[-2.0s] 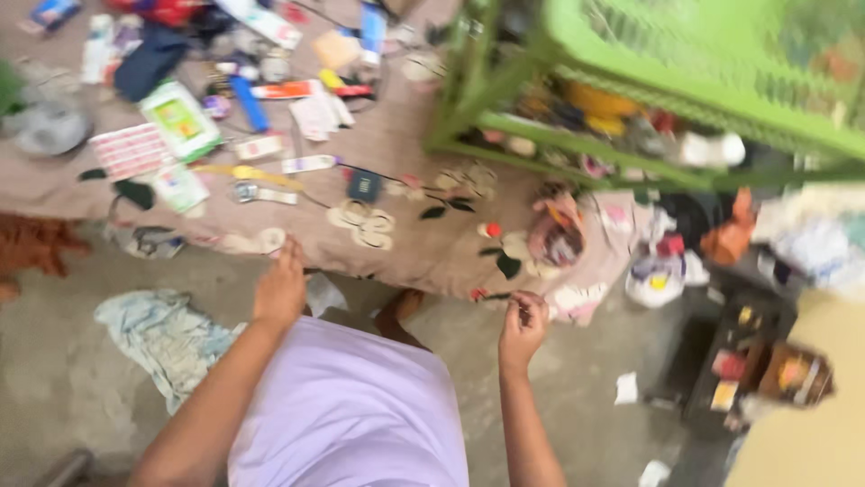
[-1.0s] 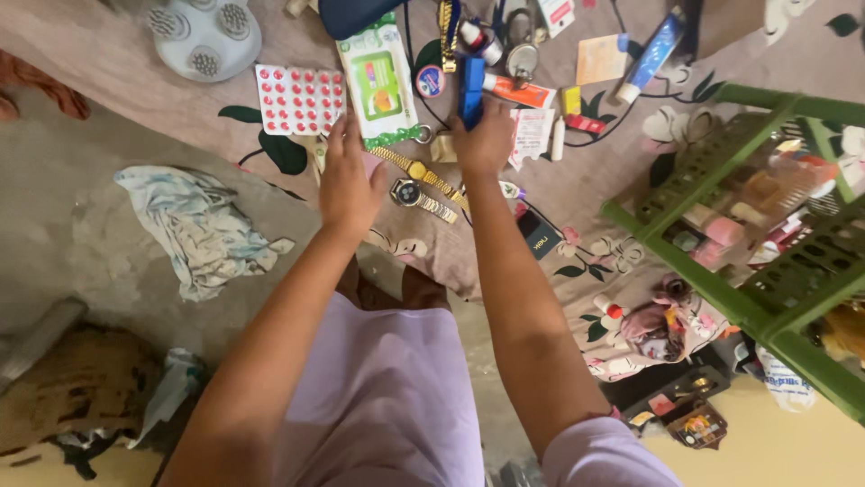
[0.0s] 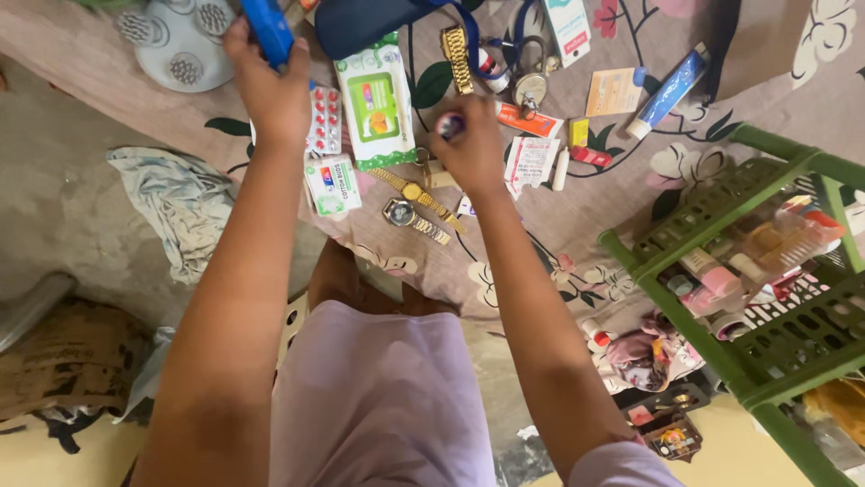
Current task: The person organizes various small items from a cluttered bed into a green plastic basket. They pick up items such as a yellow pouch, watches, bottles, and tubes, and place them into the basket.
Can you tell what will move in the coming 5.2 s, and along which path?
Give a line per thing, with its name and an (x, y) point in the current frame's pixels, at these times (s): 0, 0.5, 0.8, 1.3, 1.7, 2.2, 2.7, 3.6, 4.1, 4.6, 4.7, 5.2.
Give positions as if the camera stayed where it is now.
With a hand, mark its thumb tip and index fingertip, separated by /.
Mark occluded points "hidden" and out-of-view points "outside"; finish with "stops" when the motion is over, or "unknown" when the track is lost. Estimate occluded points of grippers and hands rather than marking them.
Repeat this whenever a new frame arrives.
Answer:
blue stapler: (268, 30) (283, 36) outside outside outside outside outside outside outside outside outside hidden
small round balm jar: (450, 126) (474, 160) (501, 199) (505, 245) (521, 264) (658, 404) outside outside outside stops
purple and white tube: hidden hidden hidden hidden outside (566, 315) outside outside outside outside outside outside
white tube with blue print: hidden hidden hidden hidden hidden (554, 356) outside outside outside outside outside outside
white and green tube: hidden hidden hidden hidden hidden (565, 358) outside outside outside outside outside outside
left hand: (302, 45)/(250, 16) (315, 62)/(264, 22) outside outside outside (578, 403)/(577, 367) outside outside outside outside outside outside
right hand: (443, 136)/(456, 110) (488, 139)/(480, 137) (516, 178)/(509, 180) (520, 227)/(513, 230) (545, 264)/(538, 254) (684, 474)/(718, 446) outside outside outside outside outside outside

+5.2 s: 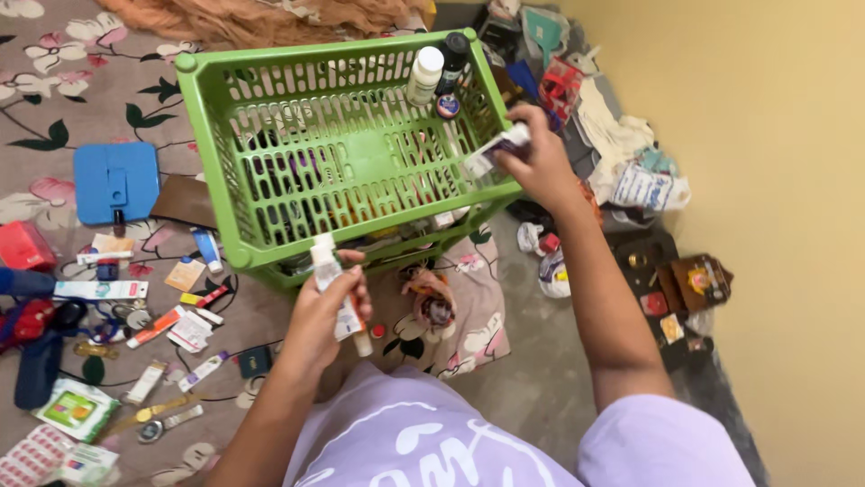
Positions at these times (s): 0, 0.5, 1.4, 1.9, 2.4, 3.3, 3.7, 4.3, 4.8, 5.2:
purple and white tube: (496, 150) (500, 149) (471, 197) stops
white tube with blue print: (335, 291) (319, 332) (364, 276) (429, 177) (442, 132) (472, 181) stops
white and green tube: (326, 252) (295, 301) (346, 233) (403, 138) (434, 122) (473, 162) (476, 164) stops
slim orange tube: (359, 330) (358, 356) (392, 308) (455, 184) (526, 135) (535, 139) (535, 137) (536, 140) (533, 139) (529, 139)
left hand: (355, 273)/(360, 260) (338, 309)/(331, 295) (389, 257)/(384, 229) (430, 148)/(437, 138) (457, 151)/(441, 137) (470, 180)/(471, 160) (477, 177)/(475, 165) (474, 175)/(480, 150) (483, 183)/(481, 153) (481, 170)/(483, 146)
right hand: (498, 156)/(508, 127) (508, 141)/(507, 127) (492, 187)/(481, 185) (477, 193)/(469, 173) (526, 151)/(520, 132) (529, 142)/(531, 136) stops

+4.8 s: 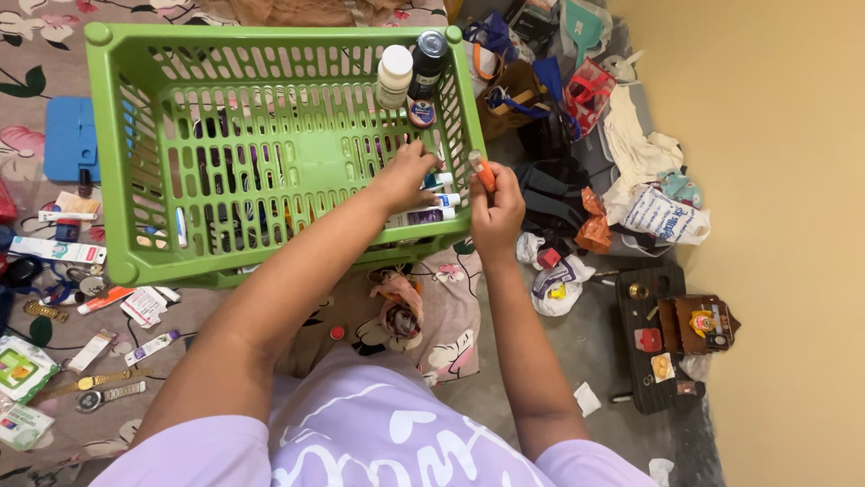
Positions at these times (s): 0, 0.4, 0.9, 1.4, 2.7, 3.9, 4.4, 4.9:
white and green tube: (438, 180) (437, 185) (393, 190) stops
slim orange tube: (484, 173) (479, 172) (459, 157) (420, 106) (429, 86) (417, 85) (404, 86) (403, 90)
left hand: (436, 203)/(440, 168) (435, 189)/(439, 162) (335, 194)/(330, 184) (318, 198)/(312, 197) (320, 198)/(313, 196) (322, 200)/(313, 197) (325, 202)/(317, 198) (329, 199)/(320, 198)
right hand: (476, 175)/(482, 168) (472, 173)/(477, 166) (472, 171)/(475, 151) (433, 93)/(438, 71) (437, 72)/(449, 60) (425, 67)/(440, 63) (409, 68)/(420, 68) (404, 76)/(412, 68)

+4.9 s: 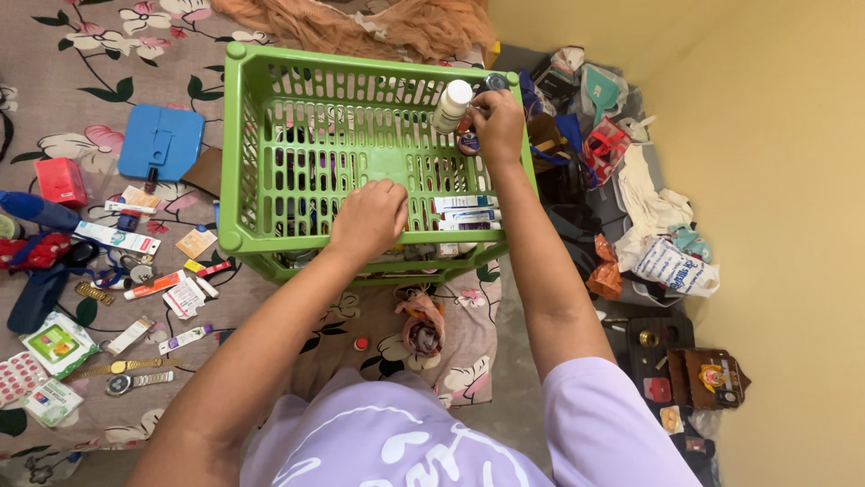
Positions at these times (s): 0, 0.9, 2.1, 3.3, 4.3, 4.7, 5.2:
blue and yellow tube: hidden (218, 238) (218, 238) (187, 241) (4, 350) (16, 355) outside
slim white tube: (130, 207) (130, 207) (130, 207) hidden hidden (155, 225) (113, 323)
left hand: (404, 205)/(396, 203) (382, 208)/(379, 205) (14, 482)/(12, 480) (112, 352)/(112, 354) (46, 351)/(65, 347) (54, 355)/(72, 351) (29, 345)/(46, 337)
right hand: (468, 112)/(476, 106) (506, 157)/(514, 158) (117, 444)/(123, 424) (208, 267)/(205, 251) unknown

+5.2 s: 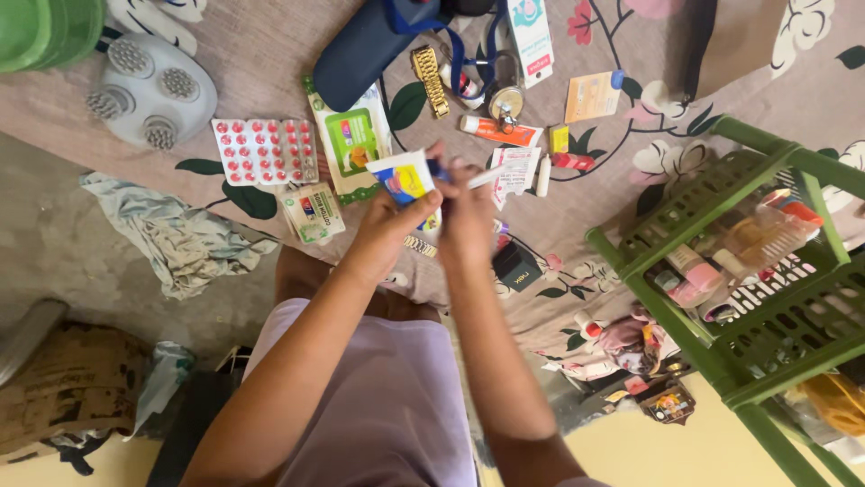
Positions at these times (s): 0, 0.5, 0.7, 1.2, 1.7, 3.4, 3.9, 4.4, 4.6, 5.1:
blue and yellow tube: (409, 187) (394, 199) (382, 189) (334, 189) (372, 204) (247, 173) (213, 172) (185, 203) (171, 254) (437, 403)
orange and white tube: (501, 131) (501, 131) (501, 131) (506, 133) (418, 184) (309, 164) (291, 173) (283, 201) (273, 234) (465, 365)
slim white tube: (482, 179) (426, 182) (411, 196) (379, 226) (395, 258) (293, 215) (244, 215) (182, 259) (177, 343) outside
blue cylindrical bottle: hidden hidden hidden hidden hidden hidden hidden hidden outside (524, 358)
small dark bottle with white cap: hidden hidden hidden hidden hidden hidden hidden hidden (345, 20) (537, 390)
left hand: (431, 194)/(438, 174) (419, 212)/(419, 187) (406, 201)/(407, 184) (368, 191)/(367, 180) (400, 219)/(396, 191) (297, 178)/(300, 150) (276, 182)/(277, 148) (257, 215)/(258, 179) (247, 258)/(257, 219) (465, 417)/(473, 377)
right hand: (467, 165)/(465, 169) (436, 194)/(432, 164) (428, 210)/(413, 180) (468, 118)/(509, 131) (424, 233)/(443, 208) unknown

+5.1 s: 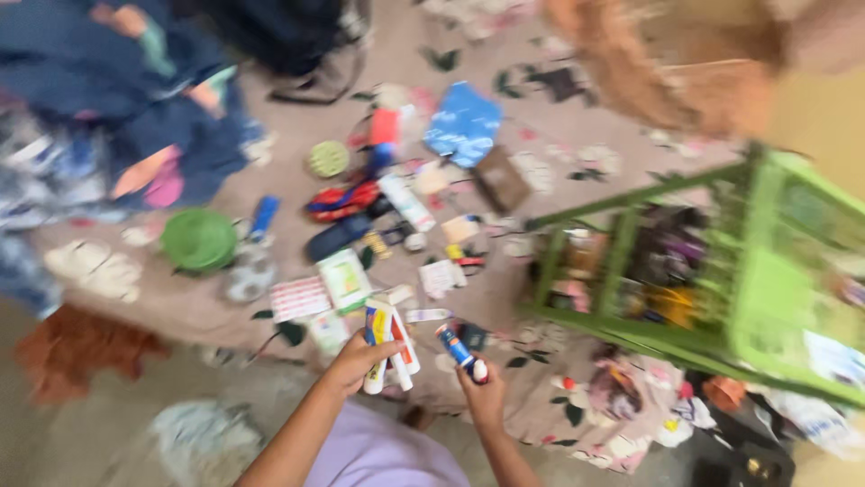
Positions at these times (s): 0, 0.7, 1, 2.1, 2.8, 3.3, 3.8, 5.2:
blue and yellow tube: (377, 338) (595, 405) (634, 402) (799, 324) (840, 343) (854, 350) (833, 332) (822, 319)
orange and white tube: (401, 338) (600, 408) (639, 404) (802, 316) (848, 345) outside (780, 333) (817, 358)
slim white tube: (401, 372) (595, 446) (635, 443) (804, 357) (846, 383) (856, 395) (837, 372) (827, 337)
blue cylindrical bottle: (456, 348) (634, 453) (749, 479) hidden (846, 296) stops
small dark bottle with white cap: (478, 371) outside outside outside outside outside (827, 338) hidden
left hand: (399, 347)/(402, 331) (618, 424)/(613, 412) (659, 422)/(654, 409) (833, 337)/(813, 320) outside/(852, 343) outside outside/(852, 331) (863, 327)/(844, 315)
right hand: (459, 367)/(471, 357) outside outside outside outside outside (822, 365)/(827, 342) (854, 362)/(853, 351)

